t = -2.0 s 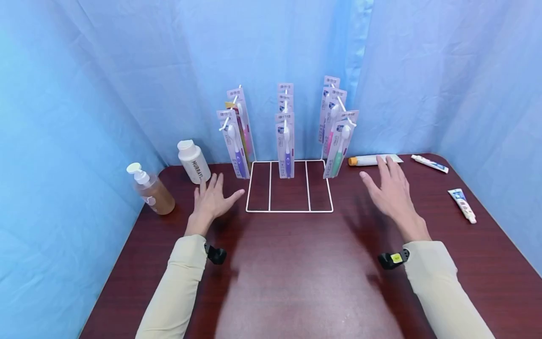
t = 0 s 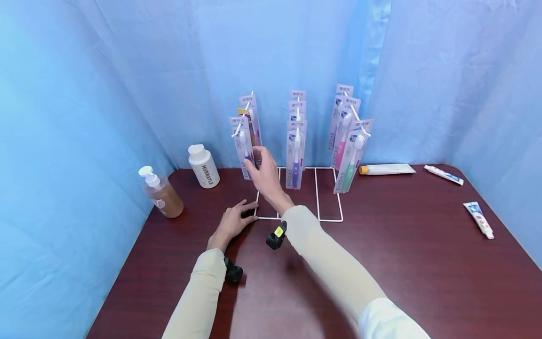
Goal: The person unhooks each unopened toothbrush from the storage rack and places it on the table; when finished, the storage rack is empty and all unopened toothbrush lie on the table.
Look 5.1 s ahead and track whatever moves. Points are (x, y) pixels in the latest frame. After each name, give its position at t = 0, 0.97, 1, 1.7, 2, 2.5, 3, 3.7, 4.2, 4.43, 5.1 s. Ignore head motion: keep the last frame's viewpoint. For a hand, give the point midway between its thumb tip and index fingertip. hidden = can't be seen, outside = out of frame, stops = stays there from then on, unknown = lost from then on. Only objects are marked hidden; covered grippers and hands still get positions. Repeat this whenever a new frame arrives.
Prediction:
packaged purple toothbrush: (243, 148) (257, 158) (257, 158) (260, 167) (262, 172) (289, 216) (297, 253) (290, 261) stops
blue toothbrush in yellow pack: (249, 130) (249, 130) (249, 130) (249, 130) (249, 130) (249, 130) (249, 130) (249, 130) (249, 130) (249, 130) (250, 144)
right hand: (253, 154) (267, 160) (267, 160) (270, 166) (274, 172) (298, 213) (304, 244) (300, 249) (291, 229) (272, 206) (258, 152)

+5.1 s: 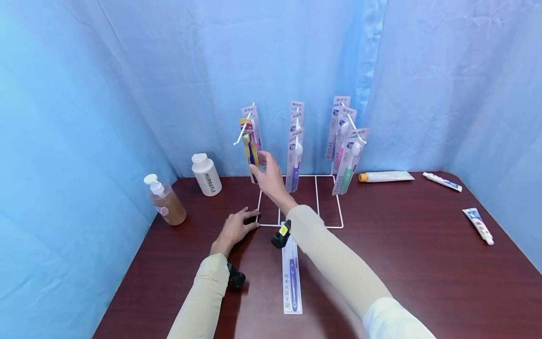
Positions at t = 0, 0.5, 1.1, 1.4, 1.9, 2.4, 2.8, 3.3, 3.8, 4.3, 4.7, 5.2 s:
blue toothbrush in yellow pack: (251, 151) (253, 159) (260, 170) (261, 182) (258, 187) (293, 228) (307, 260) (306, 267) stops
right hand: (259, 159) (260, 159) (268, 167) (267, 177) (267, 187) (300, 219) (313, 247) (314, 254) (300, 229) (269, 185) (262, 163) (265, 143)

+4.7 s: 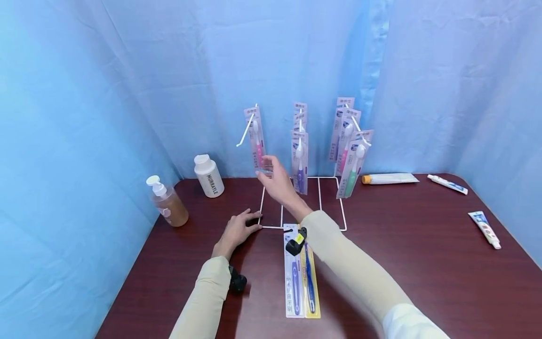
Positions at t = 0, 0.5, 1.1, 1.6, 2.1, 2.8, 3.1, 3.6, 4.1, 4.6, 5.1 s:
packaged pink toothbrush: (256, 139) (256, 138) (255, 137) (259, 150) (265, 169) (263, 185) (282, 205) (324, 252) (327, 272) stops
right hand: (264, 164) (268, 144) (265, 137) (268, 143) (270, 158) (270, 178) (288, 198) (328, 236) (332, 253) (333, 246) (317, 183)

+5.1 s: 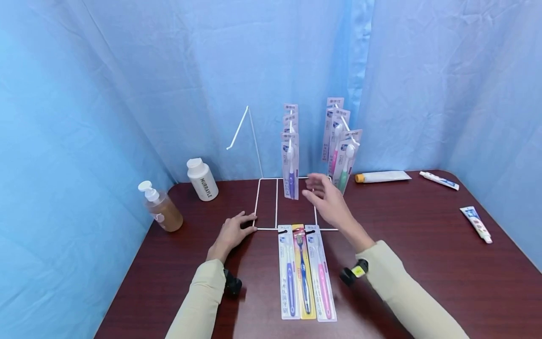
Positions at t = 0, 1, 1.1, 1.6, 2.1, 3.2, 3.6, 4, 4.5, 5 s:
packaged purple toothbrush: (290, 166) (292, 191) (293, 192) (327, 225) (344, 270) (339, 279) stops
packaged pink toothbrush: (290, 124) (290, 124) (290, 124) (290, 124) (290, 124) (290, 124) (290, 124) (290, 146) (289, 151) (294, 183)
right hand: (309, 183) (302, 191) (303, 192) (335, 217) (349, 255) (329, 222) (307, 178) (302, 148) (300, 145) (304, 173)

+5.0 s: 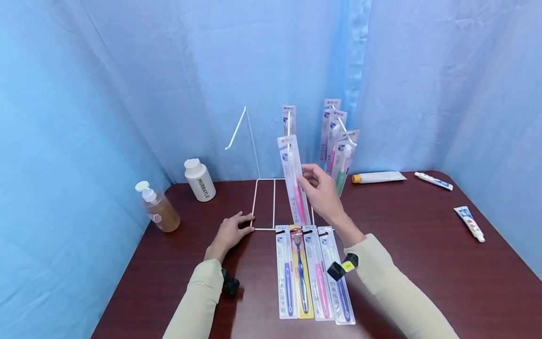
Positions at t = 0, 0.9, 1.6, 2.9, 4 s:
packaged pink toothbrush: (294, 181) (330, 225) (355, 271) (356, 278) (356, 278)
packaged purple toothbrush: (290, 122) (290, 122) (290, 122) (290, 122) (290, 135)
right hand: (302, 173) (336, 209) (355, 251) (312, 208) (299, 137)

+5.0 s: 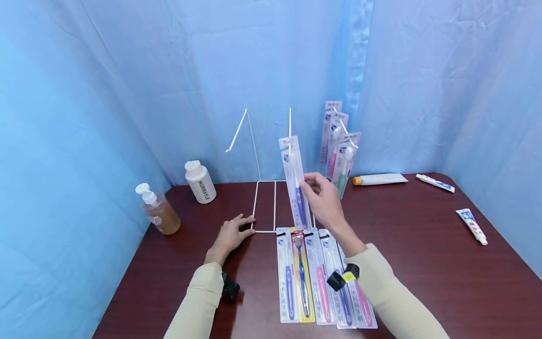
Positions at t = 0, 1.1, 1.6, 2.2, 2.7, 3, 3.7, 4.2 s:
packaged purple toothbrush: (296, 184) (352, 244) (380, 276) (375, 279) stops
packaged green toothbrush: (345, 167) (345, 167) (345, 167) (345, 167) (345, 167) (344, 167) (353, 193) (360, 195)
right hand: (304, 180) (359, 231) (382, 259) (376, 245) (358, 181) (352, 172) (367, 193) (375, 195)

